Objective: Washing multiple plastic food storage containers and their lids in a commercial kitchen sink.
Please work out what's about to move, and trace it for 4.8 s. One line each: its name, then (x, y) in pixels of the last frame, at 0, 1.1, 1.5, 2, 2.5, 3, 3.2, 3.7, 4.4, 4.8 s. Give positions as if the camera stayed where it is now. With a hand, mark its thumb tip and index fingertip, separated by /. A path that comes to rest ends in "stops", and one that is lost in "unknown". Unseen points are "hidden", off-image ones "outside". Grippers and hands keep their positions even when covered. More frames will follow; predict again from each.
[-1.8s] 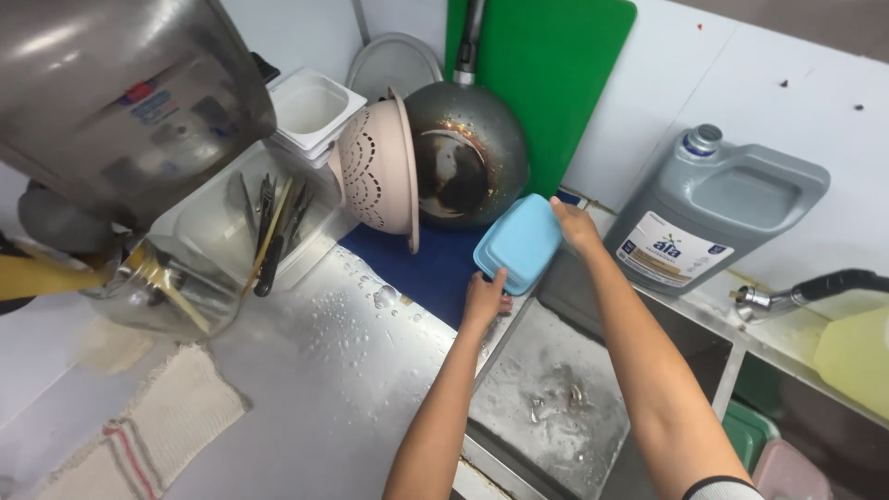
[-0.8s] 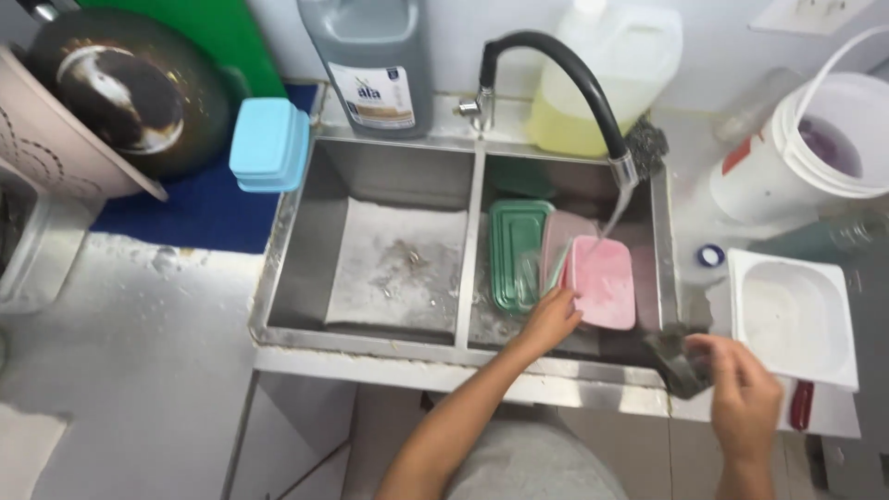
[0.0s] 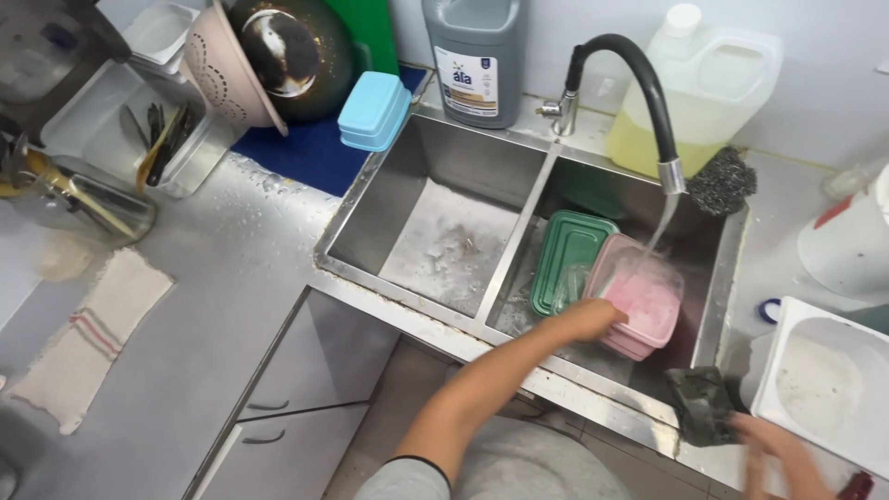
pink plastic container: (642, 301) (606, 281) (582, 283) (585, 307) (545, 262) (568, 275) (554, 281) (536, 275) (542, 244) (537, 284)
pink plastic container: hidden (609, 289) (587, 290) (578, 301) (577, 337) (578, 347) stops
dark scouring pad: (702, 404) (702, 404) (702, 404) (702, 404) (702, 404) (694, 386) (656, 371) (588, 258) (587, 261) (605, 295)
left hand: (606, 330)/(625, 324) (591, 303)/(598, 306) (590, 312)/(597, 309) (592, 322)/(591, 329) (511, 256)/(521, 256) (519, 250)/(538, 252) (508, 252)/(528, 257) (499, 257)/(522, 259) (498, 217)/(527, 218) (475, 233)/(502, 257)
right hand: (755, 453)/(747, 423) (604, 297)/(614, 293) (593, 305)/(598, 303) (594, 314)/(605, 312) (607, 334)/(621, 328) (677, 415)/(694, 388) (657, 389)/(672, 369) (591, 269)/(600, 244) (568, 265)/(588, 255) (629, 278)/(609, 269)

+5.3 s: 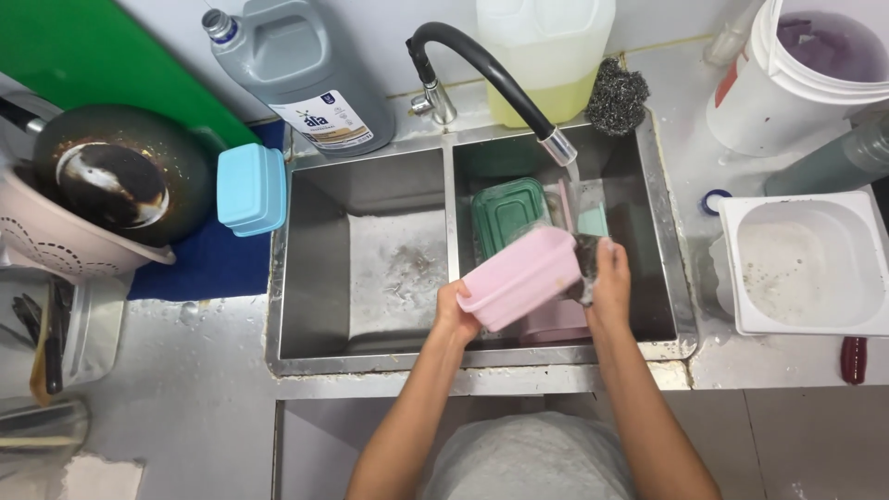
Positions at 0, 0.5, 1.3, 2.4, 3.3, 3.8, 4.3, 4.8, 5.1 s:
pink plastic container: (520, 278) (554, 218) (515, 288) (505, 283) (515, 239) (538, 254) (590, 225) (586, 211) (561, 200)
dark scouring pad: (586, 267) (625, 278) (609, 257) (529, 251) (491, 250) (508, 278) (716, 338) (729, 345) (729, 345)
left hand: (469, 287)/(492, 272) (513, 228)/(539, 209) (467, 296)/(473, 283) (461, 265)/(465, 263) (472, 261)/(475, 246) (492, 255)/(497, 245) (529, 218)/(545, 218) (536, 194)/(542, 186) (572, 209)/(559, 194)
right hand: (608, 241)/(593, 243) (651, 257)/(636, 255) (610, 246)/(615, 238) (538, 282)/(531, 275) (487, 255)/(487, 239) (502, 279)/(498, 255) (699, 372)/(693, 332) (595, 297)/(596, 265) (554, 229)/(550, 216)

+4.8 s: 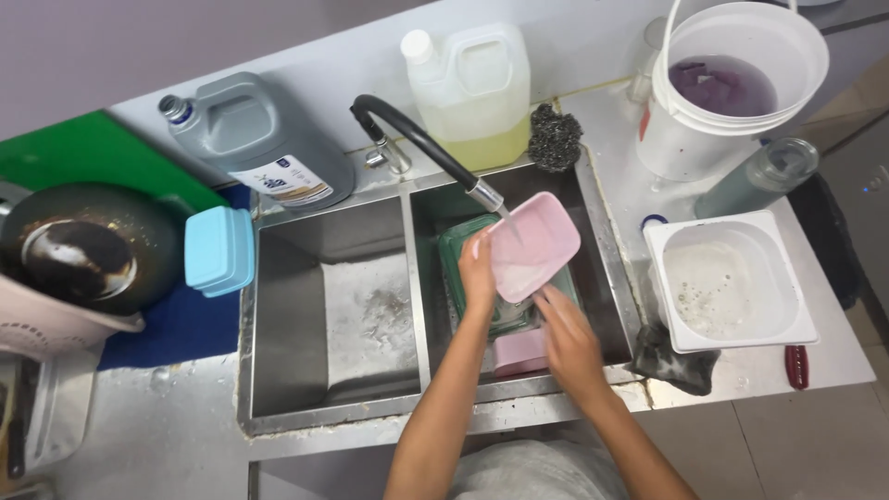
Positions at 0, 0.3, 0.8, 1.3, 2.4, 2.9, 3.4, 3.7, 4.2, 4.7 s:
pink plastic container: (532, 247) (510, 239) (476, 243) (498, 262) (516, 259) (478, 248) (511, 250) (510, 269) (505, 259) (508, 290)
left hand: (484, 236)/(490, 228) (520, 247)/(507, 234) (453, 238)/(468, 232) (537, 228)/(542, 218) (509, 261)/(506, 252) (518, 230)/(522, 235) (472, 267)/(462, 254) (454, 250)/(464, 250) (451, 262)/(463, 249) (461, 262)/(451, 268)
right hand: (543, 328)/(539, 297) (506, 267)/(503, 255) (476, 229)/(484, 227) (547, 236)/(534, 245) (541, 244)/(521, 243) (518, 239)/(521, 222) (544, 243)/(559, 213) (563, 262)/(550, 266) (538, 251)/(547, 223) (546, 281)/(533, 288)

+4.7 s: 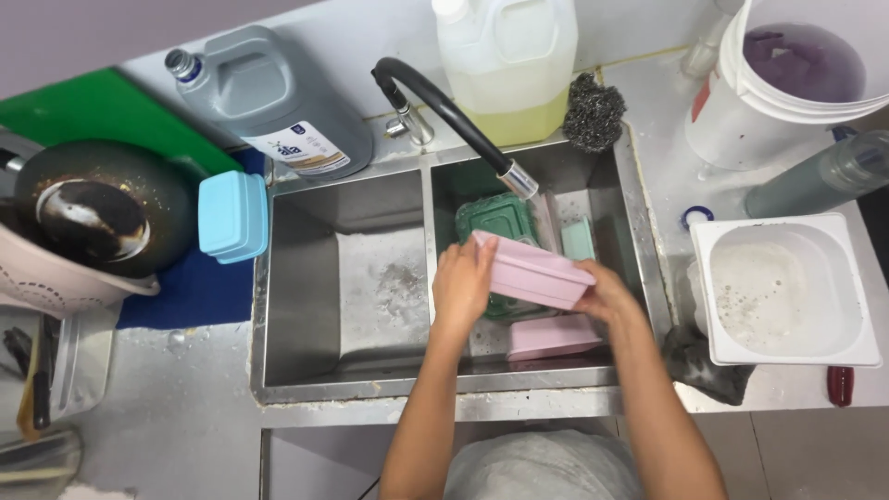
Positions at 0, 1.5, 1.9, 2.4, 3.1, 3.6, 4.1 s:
pink plastic container: (535, 271) (534, 259) (536, 243) (530, 274) (499, 282) (402, 277) (258, 259)
left hand: (489, 242)/(476, 246) (495, 275)/(502, 274) (465, 248)/(477, 240) (480, 280)/(471, 260) (478, 283)/(491, 271) (351, 286)/(367, 263) (258, 300)/(268, 290)
right hand: (575, 261)/(560, 268) (563, 249)/(570, 224) (607, 266)/(602, 254) (586, 268)/(578, 250) (535, 304)/(530, 288) (430, 287)/(423, 272) (229, 201)/(246, 207)

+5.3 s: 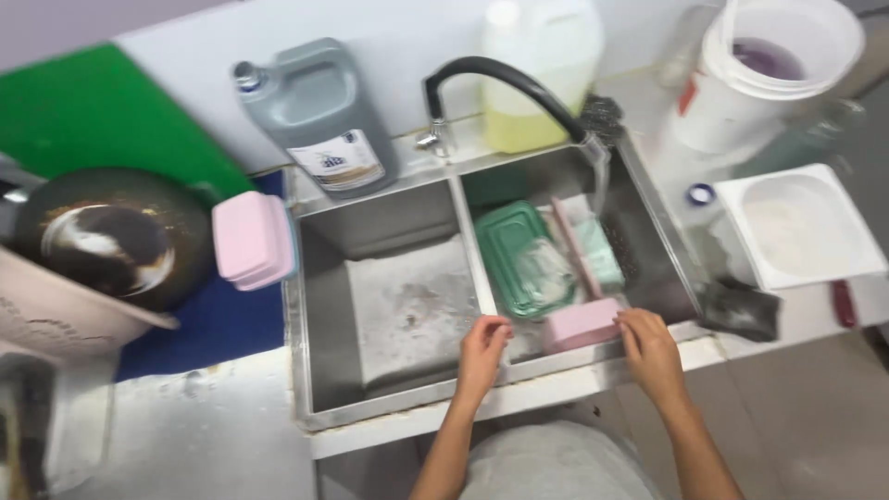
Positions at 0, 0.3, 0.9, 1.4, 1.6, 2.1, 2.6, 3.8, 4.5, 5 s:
pink plastic container: (583, 322) (606, 326) (596, 237) (565, 226) (570, 244) (540, 253) (517, 260) (530, 242) (528, 271) (535, 266)
dark scouring pad: (738, 310) (738, 310) (750, 316) (725, 320) (715, 322) (562, 251) (517, 290) (564, 239) (584, 217) (598, 229)
left hand: (505, 329)/(507, 324) (576, 342)/(596, 308) (568, 248)/(565, 237) (556, 256)/(541, 232) (533, 277)/(530, 245) (531, 272)/(488, 254) (493, 277)/(470, 259) (549, 295)/(513, 262) (464, 268)/(481, 261) (483, 283)/(498, 272)
right hand: (624, 326)/(619, 317) (725, 339)/(719, 329) (757, 341)/(766, 309) (728, 346)/(736, 315) (720, 345)/(728, 313) (558, 267)/(561, 232) (524, 298)/(512, 295) (549, 215)/(533, 207) (579, 230)/(572, 218) (583, 253)/(577, 244)

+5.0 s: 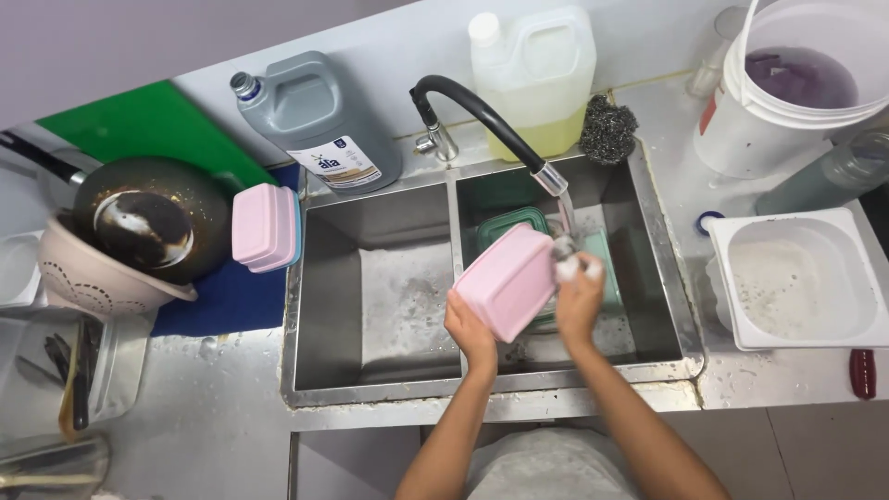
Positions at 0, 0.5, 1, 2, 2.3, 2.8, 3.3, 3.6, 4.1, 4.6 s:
pink plastic container: (508, 282) (515, 297) (519, 310) (547, 256) (578, 236) (550, 247) (560, 250) (565, 247) (563, 253) (567, 258)
dark scouring pad: (567, 256) (549, 266) (541, 260) (718, 372) (740, 373) stops
left hand: (451, 293)/(473, 283) (473, 295)/(490, 298) (483, 312)/(486, 331) (500, 229)/(518, 228) (560, 209)/(574, 202) (541, 223)/(552, 221) (545, 223)/(559, 218) (569, 203)/(570, 204) (533, 227)/(528, 221) (545, 248)/(554, 247)
right hand: (559, 275)/(556, 265) (548, 286)/(546, 270) (541, 268)/(537, 261) (696, 397)/(682, 381) (672, 380)/(665, 352) (562, 217)/(558, 223) (559, 212)/(556, 217) (577, 198)/(573, 200) (620, 219)/(598, 219) (599, 235)/(579, 235)

